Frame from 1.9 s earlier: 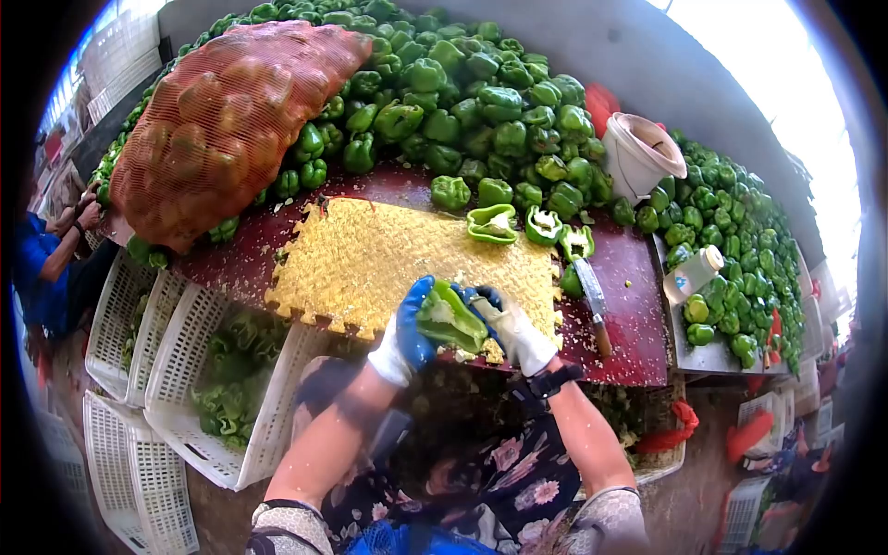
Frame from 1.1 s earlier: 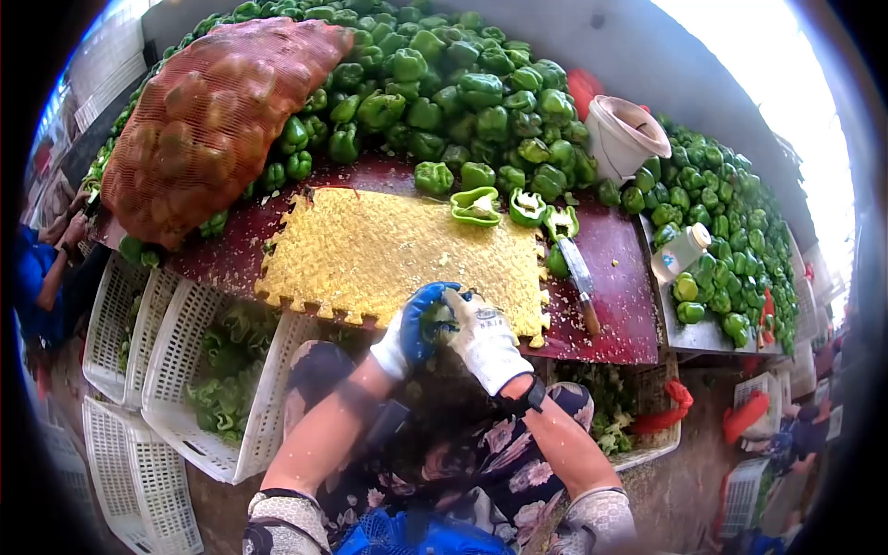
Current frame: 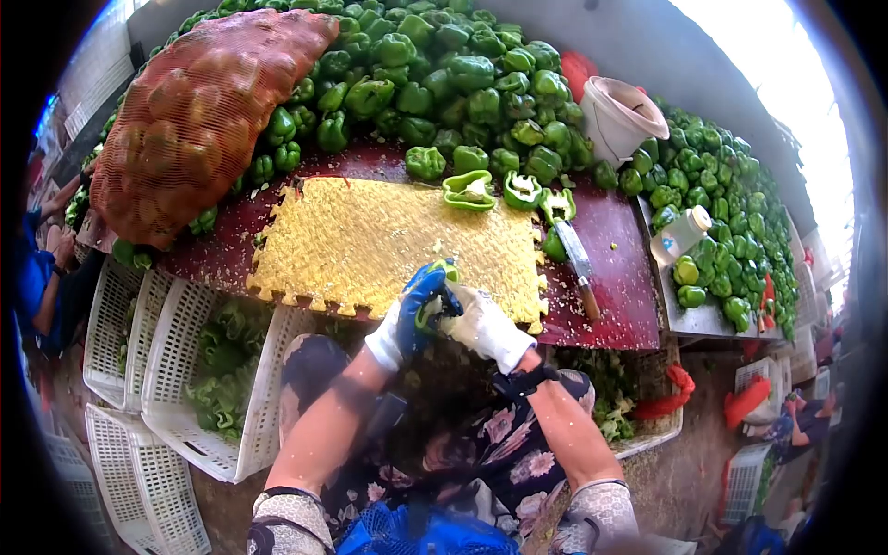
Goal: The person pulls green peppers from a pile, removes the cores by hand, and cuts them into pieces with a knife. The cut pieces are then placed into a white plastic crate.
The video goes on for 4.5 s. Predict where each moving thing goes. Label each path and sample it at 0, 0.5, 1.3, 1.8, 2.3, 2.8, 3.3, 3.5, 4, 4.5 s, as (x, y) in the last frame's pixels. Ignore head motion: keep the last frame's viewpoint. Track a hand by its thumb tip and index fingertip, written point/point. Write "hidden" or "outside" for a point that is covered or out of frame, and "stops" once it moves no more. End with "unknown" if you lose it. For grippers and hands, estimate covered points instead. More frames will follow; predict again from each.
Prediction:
green pepper half: (438, 289) (406, 288) hidden hidden hidden hidden hidden hidden hidden hidden
long green pepper half: (469, 191) (469, 191) (467, 192) (420, 270) (416, 286) (415, 277) (428, 269) (377, 270) (204, 240) (204, 240)
green pepper half: (522, 191) (522, 191) (522, 191) (522, 191) (522, 191) (522, 191) (522, 191) (522, 191) (522, 188) (430, 266)
left hand: (444, 293)/(455, 270) (378, 260)/(399, 253) (401, 247)/(410, 238) (392, 238)/(418, 232) (420, 256)/(436, 257) (417, 253)/(421, 251) (445, 272)/(434, 242) (364, 241)/(382, 234) (384, 239)/(406, 234) (399, 230)/(445, 235)
right hand: (437, 318)/(441, 278) (507, 297)/(514, 269) (481, 203)/(478, 196) (436, 240)/(440, 219) (433, 318)/(428, 268) (421, 300)/(445, 258) (612, 309)/(631, 283) (627, 357)/(633, 326) (530, 197)/(523, 188) (481, 273)/(466, 252)

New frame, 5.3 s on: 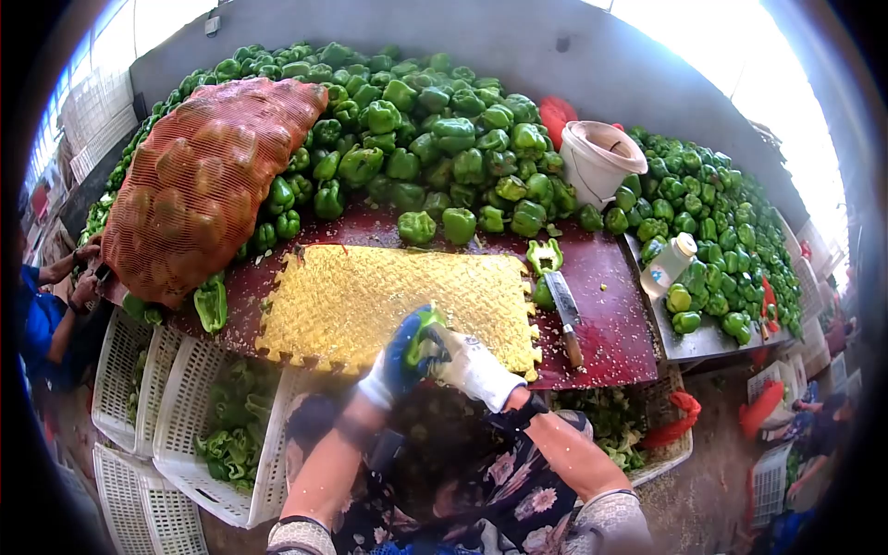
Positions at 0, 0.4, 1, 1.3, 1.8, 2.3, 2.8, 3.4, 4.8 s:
green pepper half: (423, 337) (423, 329) (435, 330) (237, 310) hidden hidden hidden hidden hidden
green pepper half: (542, 293) (542, 293) (542, 293) (542, 293) (545, 288) (474, 315) (430, 324) (421, 324) (396, 323)
wooden-handled knife: (566, 316) (566, 316) (566, 316) (569, 310) (599, 320) stops
left hand: (420, 334)/(422, 305) (432, 334)/(431, 312) (435, 333)/(422, 298) (232, 308)/(272, 288) (410, 307)/(425, 295) (417, 314)/(439, 309) (403, 310)/(435, 308) (407, 317)/(424, 316) (416, 330)/(434, 312)
right hand: (437, 358)/(430, 331) (442, 351)/(437, 320) (585, 349)/(600, 326) (567, 345)/(583, 320) (535, 284)/(563, 274) (498, 297)/(472, 291) (440, 320)/(433, 301) (431, 341)/(439, 314) (423, 340)/(431, 307)

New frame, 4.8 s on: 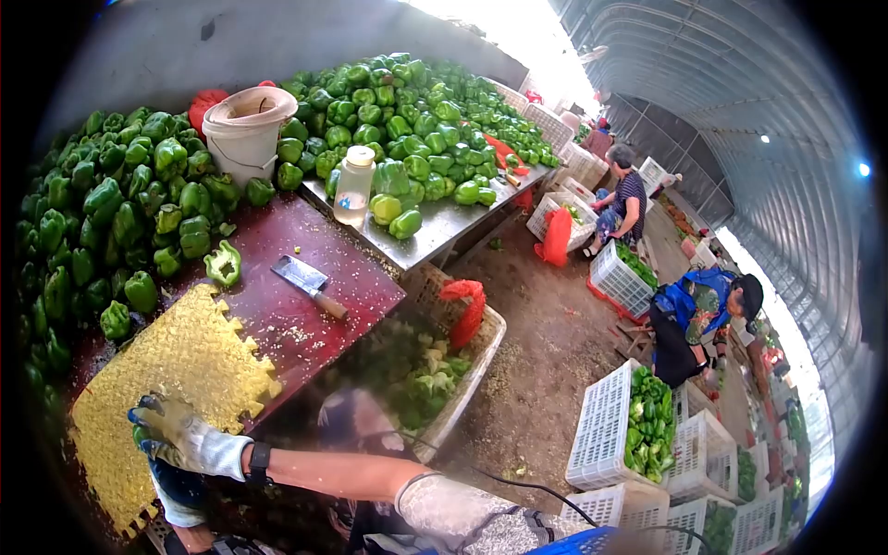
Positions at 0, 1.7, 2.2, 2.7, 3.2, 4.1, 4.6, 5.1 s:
green pepper half: (144, 436) (112, 500) hidden hidden hidden hidden hidden hidden
green pepper half: (222, 264) (222, 264) (218, 259) (155, 414) (153, 442) (157, 438) hidden hidden
left hand: (152, 435)/(155, 404) (148, 438)/(141, 429) (159, 427)/(150, 417) (132, 430)/(147, 409) (143, 442)/(139, 417) (138, 435)/(137, 420) unknown
right hand: (157, 443)/(140, 408) (116, 400)/(111, 363) (225, 280)/(225, 262) (183, 389)/(165, 390) (168, 450)/(164, 434) (177, 418)/(163, 392) (222, 376)/(222, 345) (232, 374)/(225, 340)

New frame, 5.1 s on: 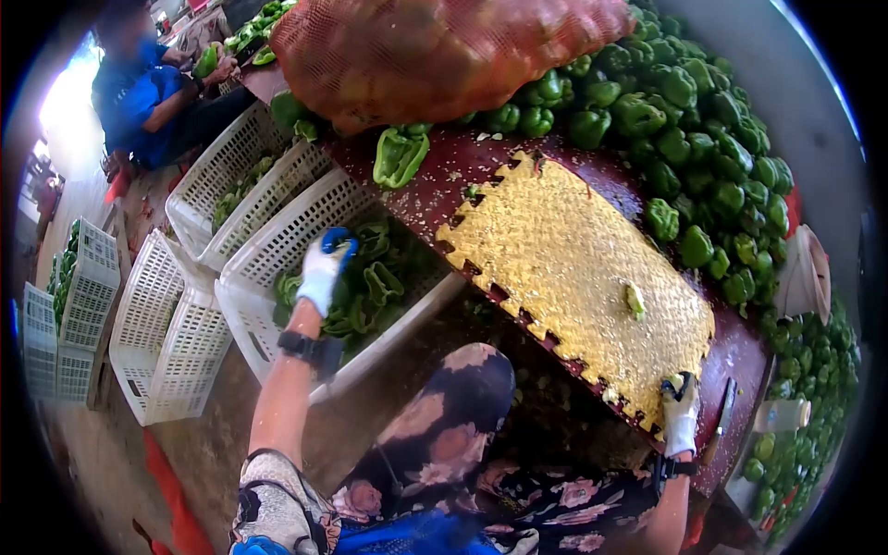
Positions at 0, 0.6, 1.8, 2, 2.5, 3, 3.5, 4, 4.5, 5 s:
green pepper half: hidden hidden (397, 402) (574, 498) (594, 513) (451, 380) hidden hidden hidden hidden
whole green pepper: (662, 219) (662, 219) (662, 219) (662, 219) (662, 219) (662, 219) (662, 219) (660, 213) (651, 320) (658, 333)
left hand: (352, 241)/(347, 232) (434, 260)/(435, 249) (331, 425)/(404, 235) (587, 540)/(649, 361) (658, 527)/(674, 431) (489, 348)/(477, 268) (635, 270)/(645, 267) (638, 272)/(638, 264) (649, 315)/(647, 300) (655, 306)/(664, 320)
right hand: (666, 387)/(689, 370) (669, 393)/(690, 375) (667, 387)/(698, 361) (611, 487)/(634, 467) (620, 484)/(608, 467) (685, 459)/(691, 444) (682, 289)/(695, 270) (653, 222)/(674, 198) (684, 307)/(683, 300) (689, 345)/(684, 316)

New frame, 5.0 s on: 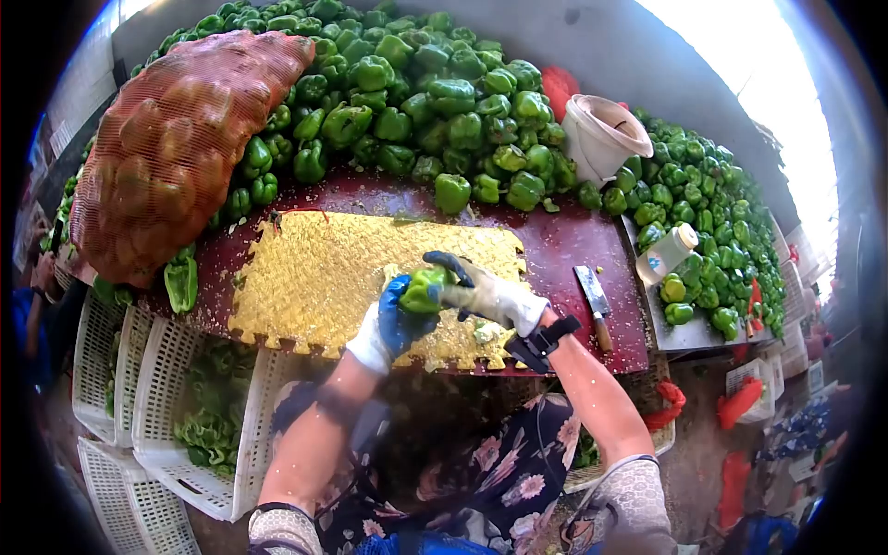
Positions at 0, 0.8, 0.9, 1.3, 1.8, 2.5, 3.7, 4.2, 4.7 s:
wooden-handled knife: (594, 305) (594, 305) (594, 305) (596, 307) (500, 298) (438, 301) (495, 284) (474, 286) (433, 303)
whole green pepper: (425, 290) (451, 312) (437, 315) (433, 306) (432, 304) (437, 297) (510, 283) stops
whole green pepper: (451, 193) (451, 193) (451, 193) (451, 193) (451, 193) (451, 193) (455, 225) (422, 290) (418, 294)
left hand: (402, 272)/(424, 276) (459, 329)/(444, 294) (441, 314)/(429, 295) (425, 291)/(418, 289) (418, 288)/(413, 290) (427, 300)/(418, 289) (475, 240)/(446, 198) (398, 278)/(391, 263) (392, 283)/(383, 278)
right hand: (433, 285)/(432, 262) (491, 298)/(490, 298) (520, 301)/(537, 284) (589, 320)/(608, 308) (521, 331)/(525, 321) (453, 334)/(461, 324) (502, 298)/(496, 303) (494, 320)/(496, 309) (456, 327)/(457, 317)

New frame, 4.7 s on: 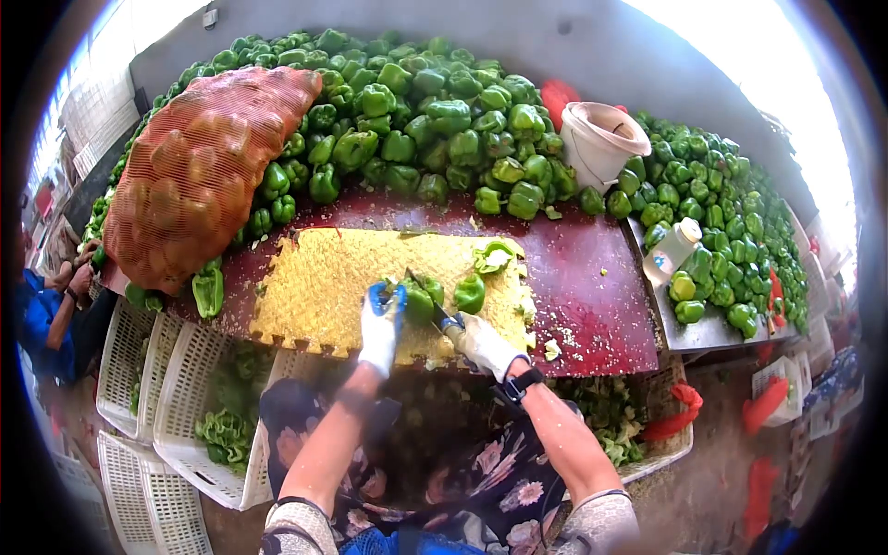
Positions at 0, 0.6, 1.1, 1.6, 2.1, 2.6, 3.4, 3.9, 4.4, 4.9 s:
wooden-handled knife: (434, 307) (499, 281) (496, 282) (496, 283) (498, 283) (497, 281) (465, 289) (443, 288) (434, 317) (484, 284)
whole green pepper: (420, 298) (463, 284) (463, 284) (463, 284) (463, 284) (463, 284) hidden hidden hidden hidden
large green pepper: (431, 153) (431, 153) (468, 146) (473, 162) (458, 210) (421, 216) (423, 299) (416, 305) (419, 297) (465, 258)
large green pepper: (445, 117) (445, 117) (445, 117) (445, 117) (463, 155) (449, 155) stops
left hand: (395, 288)/(388, 284) (453, 193)/(441, 171) (475, 161)/(466, 124) (459, 170)/(458, 139) (476, 185)/(468, 165) (432, 213)/(422, 194) (423, 295)/(407, 269) (415, 304)/(392, 286) (418, 299)/(398, 288) (459, 207)/(443, 181)
right hand: (452, 326)/(456, 318) (509, 305)/(506, 311) (516, 305)/(509, 321) (509, 312)/(509, 319) (511, 316)/(506, 316) (506, 311)/(506, 319) (489, 322)/(495, 307) (470, 324)/(477, 307) (447, 335)/(455, 329) (496, 312)/(496, 313)

